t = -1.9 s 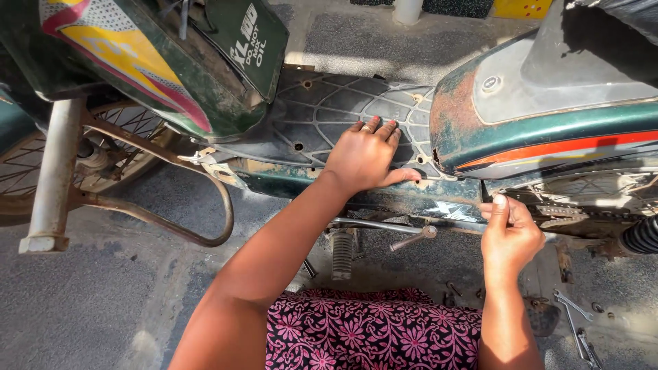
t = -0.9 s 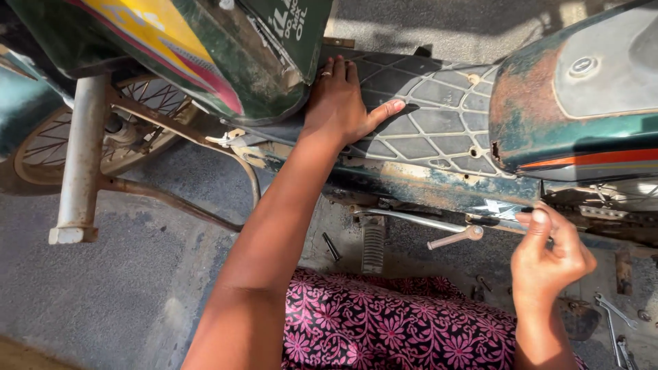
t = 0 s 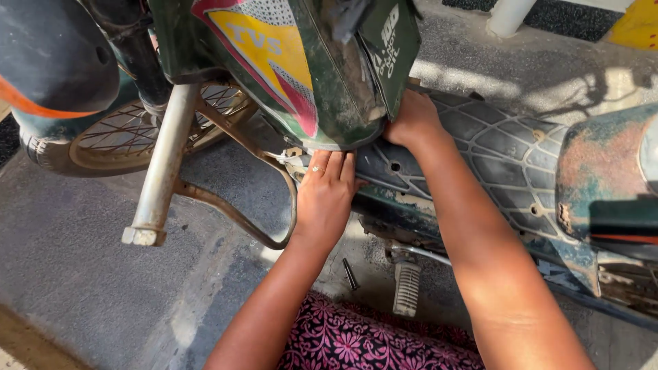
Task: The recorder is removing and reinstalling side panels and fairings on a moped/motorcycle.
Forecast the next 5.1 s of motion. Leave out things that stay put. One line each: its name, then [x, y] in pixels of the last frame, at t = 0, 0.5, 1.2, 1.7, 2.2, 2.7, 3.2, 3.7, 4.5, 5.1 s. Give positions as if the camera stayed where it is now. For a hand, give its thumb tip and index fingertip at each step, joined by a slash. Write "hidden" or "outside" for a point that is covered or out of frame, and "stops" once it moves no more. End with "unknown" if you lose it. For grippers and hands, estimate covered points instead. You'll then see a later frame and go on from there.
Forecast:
rusty green metal side panel: [424, 221] [424, 221] [424, 221] [424, 221] [424, 221] [424, 221] [429, 221] [438, 225] [429, 226] [431, 222]
left hand: [363, 185]/[347, 148] [361, 180]/[346, 148] [352, 185]/[342, 160] [356, 187]/[345, 161] [352, 186]/[345, 164] [341, 209]/[299, 206] [379, 196]/[324, 197] [386, 202]/[316, 193] [379, 199]/[373, 187] [379, 187]/[378, 194]
right hand: [380, 117]/[381, 97] [379, 117]/[376, 88] [418, 122]/[401, 96] [414, 125]/[394, 99] [422, 151]/[426, 133] [422, 145]/[428, 131] [414, 78]/[404, 77] [416, 84]/[409, 79] [421, 79]/[418, 75] [417, 79]/[421, 75]

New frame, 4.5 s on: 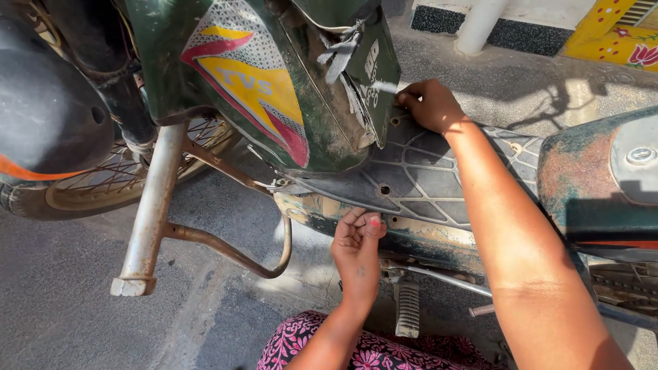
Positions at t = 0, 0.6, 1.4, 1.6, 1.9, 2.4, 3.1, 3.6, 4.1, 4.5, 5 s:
rusty green metal side panel: [427, 244] [427, 239] [418, 243] [419, 245] [408, 244] [407, 241] [428, 238] [424, 237] [429, 242] [426, 240] [421, 238]
left hand: [375, 220]/[367, 208] [373, 208]/[372, 214] [369, 207]/[369, 214] [363, 207]/[365, 213] [312, 220]/[307, 218] [344, 227]/[328, 216] [349, 221]/[317, 218] [347, 225]/[324, 215] [348, 235]/[326, 222] [349, 235]/[337, 226] [356, 211]/[353, 198]
right hand: [403, 100]/[399, 97] [398, 101]/[402, 97] [398, 104]/[404, 103] [395, 125]/[399, 115] [400, 200]/[401, 184] [489, 278]/[493, 271] [526, 272]/[577, 249] [535, 275]/[579, 255] [571, 275]/[595, 267] [578, 277]/[596, 274] [573, 270]/[587, 267]

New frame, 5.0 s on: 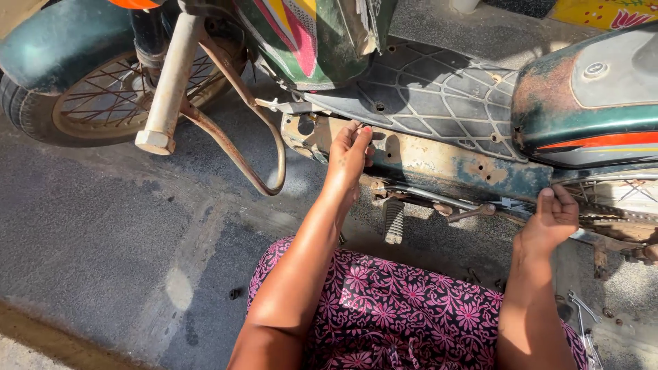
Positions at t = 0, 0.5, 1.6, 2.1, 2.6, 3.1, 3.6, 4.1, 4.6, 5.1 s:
rusty green metal side panel: [419, 161] [421, 159] [416, 163] [416, 159] [412, 158] [413, 159] [408, 158] [410, 160] [402, 157] [409, 162]
left hand: [365, 128]/[362, 119] [360, 107]/[363, 122] [347, 144]/[316, 139] [355, 141]/[314, 140] [356, 143]/[318, 136] [352, 144]/[313, 141] [348, 144]/[309, 139] [349, 145]/[308, 142] [347, 146]/[324, 144] [373, 151]/[331, 144]
right hand: [546, 189]/[558, 187] [545, 191]/[553, 188] [525, 191]/[544, 179] [526, 190]/[546, 177] [528, 188]/[550, 177] [526, 194]/[557, 180] [516, 193]/[551, 186] [521, 199]/[556, 188] [532, 211]/[558, 197] [505, 190]/[512, 180]

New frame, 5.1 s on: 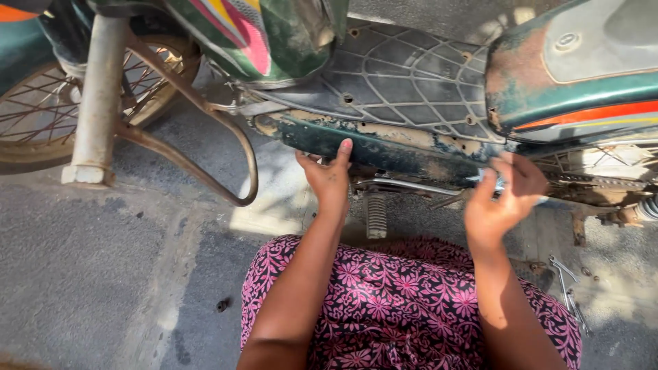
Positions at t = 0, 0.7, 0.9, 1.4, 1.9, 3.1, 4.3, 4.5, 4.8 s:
left hand: [347, 143]/[302, 139] [347, 139]/[298, 140] [346, 138]/[299, 141] [349, 141]/[301, 147] [329, 139]/[299, 149] [306, 156]/[294, 128] [319, 146]/[292, 118] [319, 117]/[320, 123] [308, 95]/[318, 115]
right hand: [486, 171]/[492, 161] [367, 114]/[355, 92] [368, 113]/[358, 93] [373, 114]/[359, 89] [368, 148]/[372, 145] [360, 151]/[367, 127] [381, 151]/[389, 125] [370, 139]/[384, 117] [359, 138]/[380, 109]

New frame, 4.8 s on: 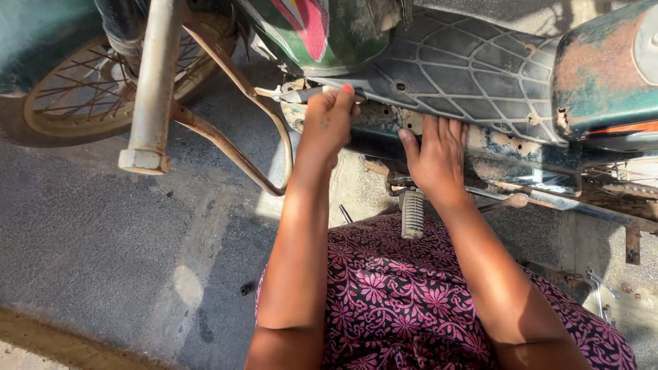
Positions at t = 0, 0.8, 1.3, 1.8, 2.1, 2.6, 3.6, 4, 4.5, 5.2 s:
rusty green metal side panel: [432, 139] [411, 138] [400, 137] [391, 134] [395, 134] [412, 132] [452, 135] [450, 138] [447, 141] [452, 145]
black web-patterned rubber floor mat: [468, 70] [467, 80] [467, 83] [460, 83] [456, 81] [466, 77] stops
left hand: [352, 84]/[360, 106] [347, 75]/[356, 92] [348, 81]/[358, 88] [345, 80]/[354, 96] [344, 80]/[353, 101] [350, 81]/[358, 95] [357, 91]/[366, 112] [360, 106]/[367, 112] [346, 100]/[356, 117] [347, 101]/[355, 118]
right hand: [401, 133]/[426, 103] [381, 131]/[407, 91] [398, 116]/[401, 94] [392, 117]/[395, 95] [408, 117]/[407, 106] [410, 120]/[416, 108] [419, 117]/[414, 106] [419, 118]/[414, 106] [416, 120]/[412, 108] [418, 125]/[419, 119]

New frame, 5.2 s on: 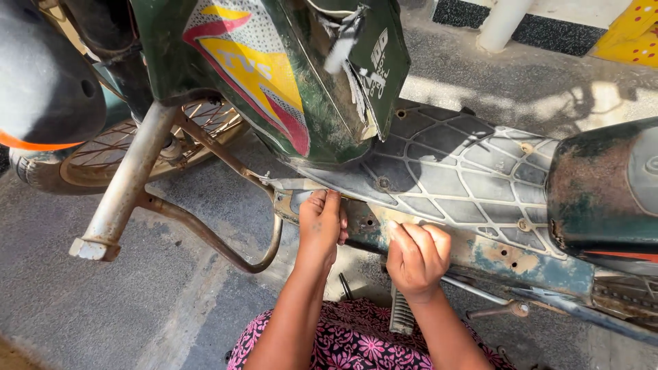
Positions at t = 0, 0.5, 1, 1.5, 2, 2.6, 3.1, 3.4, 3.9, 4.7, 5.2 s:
rusty green metal side panel: [434, 247] [432, 243] [419, 241] [402, 238] [419, 244] [432, 241] [426, 235] [418, 232] [417, 232] [420, 234] [414, 236]
right hand: [397, 225]/[396, 220] [411, 206]/[404, 192] [404, 210]/[398, 197] [393, 216]/[384, 204] [395, 209]/[392, 205] [405, 214]/[399, 201] [407, 214]/[399, 198] [399, 208]/[397, 199] [408, 214]/[399, 204] [412, 197]/[406, 187] [409, 202]/[407, 197]

